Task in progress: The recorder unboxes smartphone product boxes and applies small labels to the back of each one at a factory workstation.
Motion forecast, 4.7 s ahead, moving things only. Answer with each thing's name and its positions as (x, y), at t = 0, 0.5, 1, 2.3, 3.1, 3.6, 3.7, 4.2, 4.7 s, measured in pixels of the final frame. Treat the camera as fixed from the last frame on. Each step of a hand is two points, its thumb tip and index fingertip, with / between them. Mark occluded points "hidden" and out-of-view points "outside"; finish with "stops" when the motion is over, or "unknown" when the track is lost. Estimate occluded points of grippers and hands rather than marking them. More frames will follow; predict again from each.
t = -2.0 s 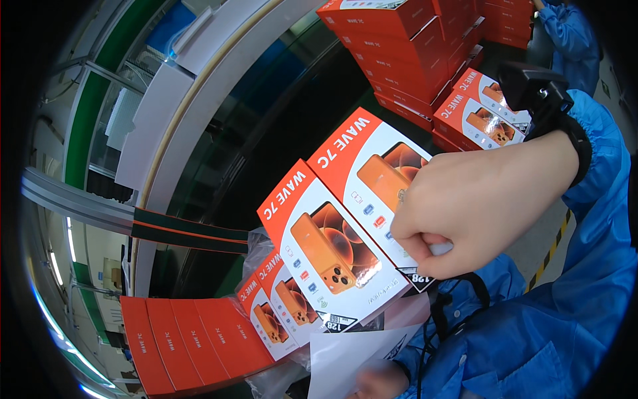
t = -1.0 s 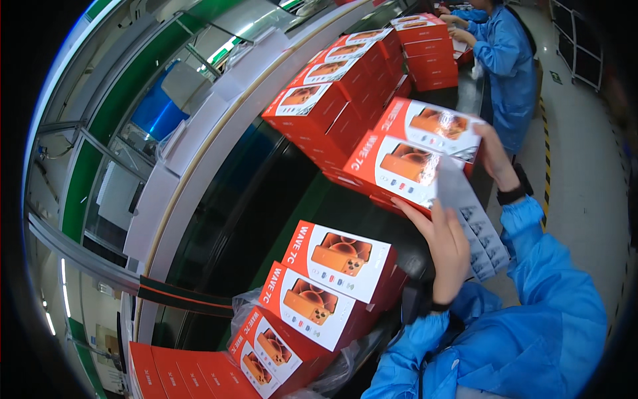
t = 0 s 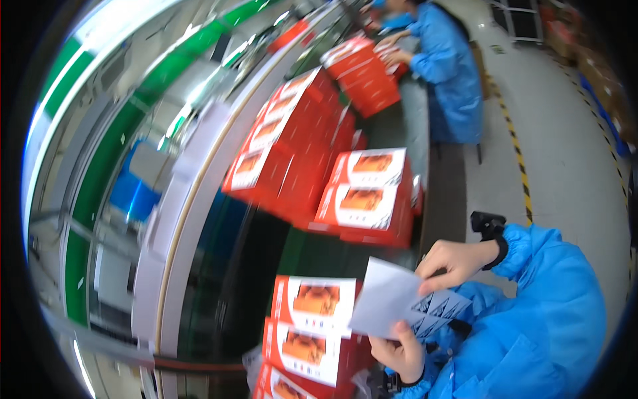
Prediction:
white label backing sheet: (404, 302) (346, 368) outside outside outside outside outside stops
triangular 128 label: hidden hidden hidden outside outside outside outside (328, 386) (320, 387)
left hand: (400, 318)/(386, 310) (365, 375)/(341, 378) outside outside outside outside outside outside outside
right hand: (427, 295)/(423, 293) (386, 365)/(378, 357) (356, 299)/(334, 273) outside/(339, 397) outside outside outside/(334, 396) (323, 381)/(331, 376) (326, 387)/(312, 372)

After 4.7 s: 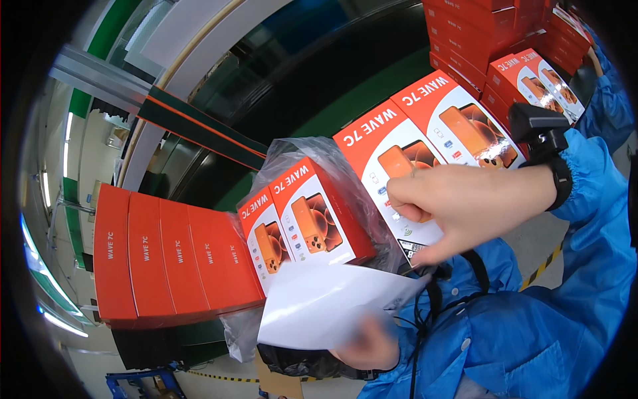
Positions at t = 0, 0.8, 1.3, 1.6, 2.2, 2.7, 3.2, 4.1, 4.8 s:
white label backing sheet: (334, 304) (378, 340) (399, 310) (341, 312) (335, 296) (380, 315) (383, 275) (544, 162) (388, 281)
orange WAVE 7C phone box: (461, 128) (461, 128) (461, 128) (461, 128) (461, 128) (471, 138) (465, 134) (560, 67) (560, 66)
orange WAVE 7C phone box: (392, 168) (392, 168) (392, 168) (392, 168) (392, 168) (392, 168) (399, 178) (537, 74) (537, 74)
triangular 128 label: hidden hidden (459, 306) (487, 198) (483, 207) (484, 205) (483, 202) hidden hidden
left hand: (368, 316)/(319, 314) (413, 340)/(387, 308) (438, 304)/(409, 305) (363, 329)/(307, 325) (359, 316)/(306, 312) (347, 348)/(339, 295) (359, 296)/(349, 261) (554, 165)/(543, 147) (444, 300)/(392, 288)
right hand: (419, 257)/(421, 220) (434, 331)/(419, 323) (476, 306)/(473, 294) (496, 197)/(494, 193) (489, 202)/(498, 196) (510, 195)/(512, 171) (486, 207)/(493, 145) (585, 92)/(583, 82) (474, 284)/(475, 271)

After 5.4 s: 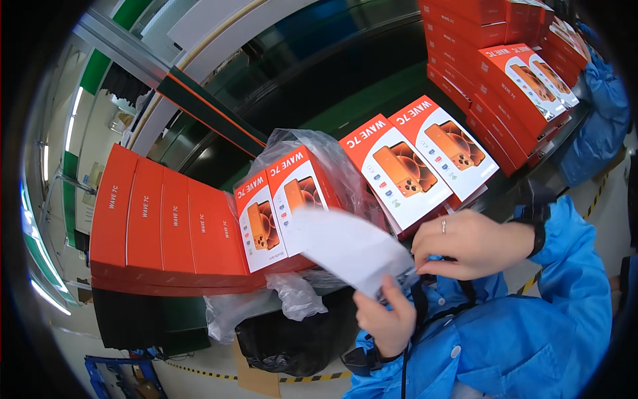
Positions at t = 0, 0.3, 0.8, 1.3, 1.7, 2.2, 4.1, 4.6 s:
white label backing sheet: (354, 251) (323, 270) (322, 266) (347, 253) (375, 260) (361, 295) (364, 255) (487, 163)
orange WAVE 7C phone box: (446, 147) (446, 147) (446, 147) (446, 147) (446, 147) (446, 147) (440, 148) (559, 76)
orange WAVE 7C phone box: (396, 171) (396, 171) (396, 171) (396, 171) (396, 171) (396, 171) (396, 171) (496, 75)
triangular 128 label: (412, 273) (406, 219) (405, 224) (404, 221) (403, 218) (403, 218) (403, 218) hidden
triangular 128 label: hidden hidden hidden hidden hidden (430, 280) (458, 192) (581, 152)
left hand: (388, 279)/(371, 279) (356, 285)/(325, 278) (360, 282)/(330, 277) (370, 285)/(337, 280) (403, 294)/(390, 283) (424, 284)/(409, 281) (358, 261)/(344, 230) (509, 198)/(491, 162)
right hand: (427, 267)/(429, 256) (410, 209)/(413, 208) (409, 214)/(414, 215) (414, 238)/(419, 213) (426, 255)/(429, 238) (444, 282)/(438, 270) (468, 176)/(470, 148) (597, 119)/(586, 92)

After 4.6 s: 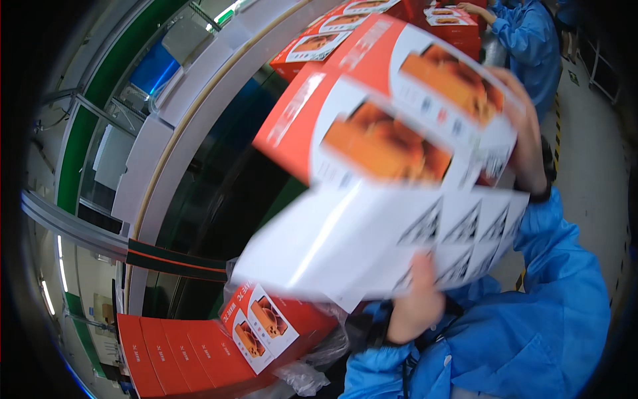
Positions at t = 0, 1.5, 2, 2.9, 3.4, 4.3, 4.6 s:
white label backing sheet: (384, 242) (313, 346) (307, 347) (302, 349) (323, 337) (317, 356) (318, 340)
orange WAVE 7C phone box: (439, 85) (433, 64) stops
orange WAVE 7C phone box: (364, 145) (406, 91) stops
triangular 128 label: hidden (351, 330) (343, 322) (352, 306) stops
triangular 128 label: hidden hidden hidden hidden hidden (370, 311) (389, 276)
left hand: (416, 265)/(392, 235) (361, 335)/(339, 332) (336, 348)/(327, 348) (335, 352)/(323, 353) (348, 355)/(338, 352) (367, 329)/(353, 332) (347, 337)/(336, 335)
right hand: (499, 107)/(477, 78) (362, 329)/(356, 322) (350, 317)/(349, 309) (354, 301)/(353, 291) (342, 320)/(340, 306) (383, 309)/(378, 302) (393, 270)/(397, 265)

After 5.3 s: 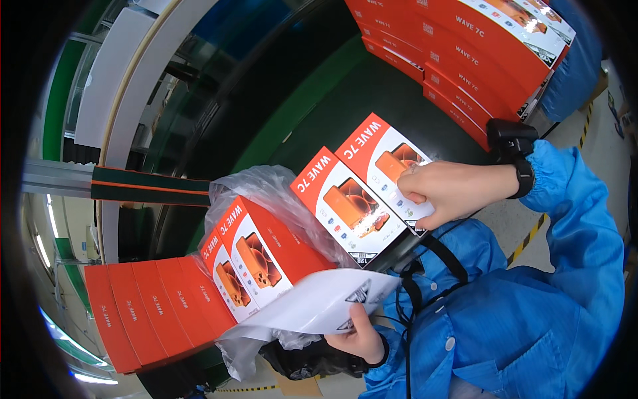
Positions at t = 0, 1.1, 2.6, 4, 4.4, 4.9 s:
white label backing sheet: (324, 301) (360, 271) (376, 269) (294, 306) stops
orange WAVE 7C phone box: (348, 205) (346, 201) outside stops
triangular 128 label: hidden hidden (407, 276) (369, 252) (377, 250) (371, 250)
left hand: (351, 305)/(331, 297) (342, 271)/(347, 247) (404, 287)/(380, 271) (321, 317)/(312, 314) (328, 316)/(313, 312) (328, 317)/(315, 312)
right hand: (426, 219)/(423, 201) (417, 196)/(417, 150) (429, 277)/(430, 267) (370, 251)/(373, 246) (376, 244)/(379, 243) (373, 250)/(370, 235)

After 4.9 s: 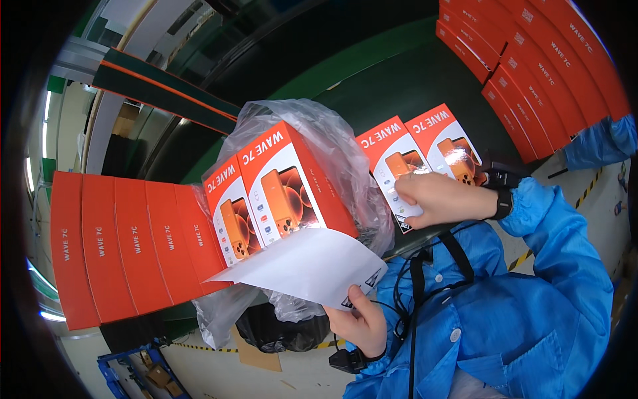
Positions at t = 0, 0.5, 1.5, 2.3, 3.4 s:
white label backing sheet: (309, 265) (338, 265) (337, 263) (349, 262) (432, 195)
triangular 128 label: hidden hidden (454, 227) (456, 214) hidden
left hand: (351, 287)/(335, 279) (395, 295)/(380, 286) (400, 253)/(389, 248) (392, 258)/(376, 250) (437, 192)/(440, 173)
right hand: (409, 223)/(409, 206) (414, 257)/(410, 242) (465, 233)/(464, 226) (463, 208)/(465, 207) (579, 150)/(583, 145)

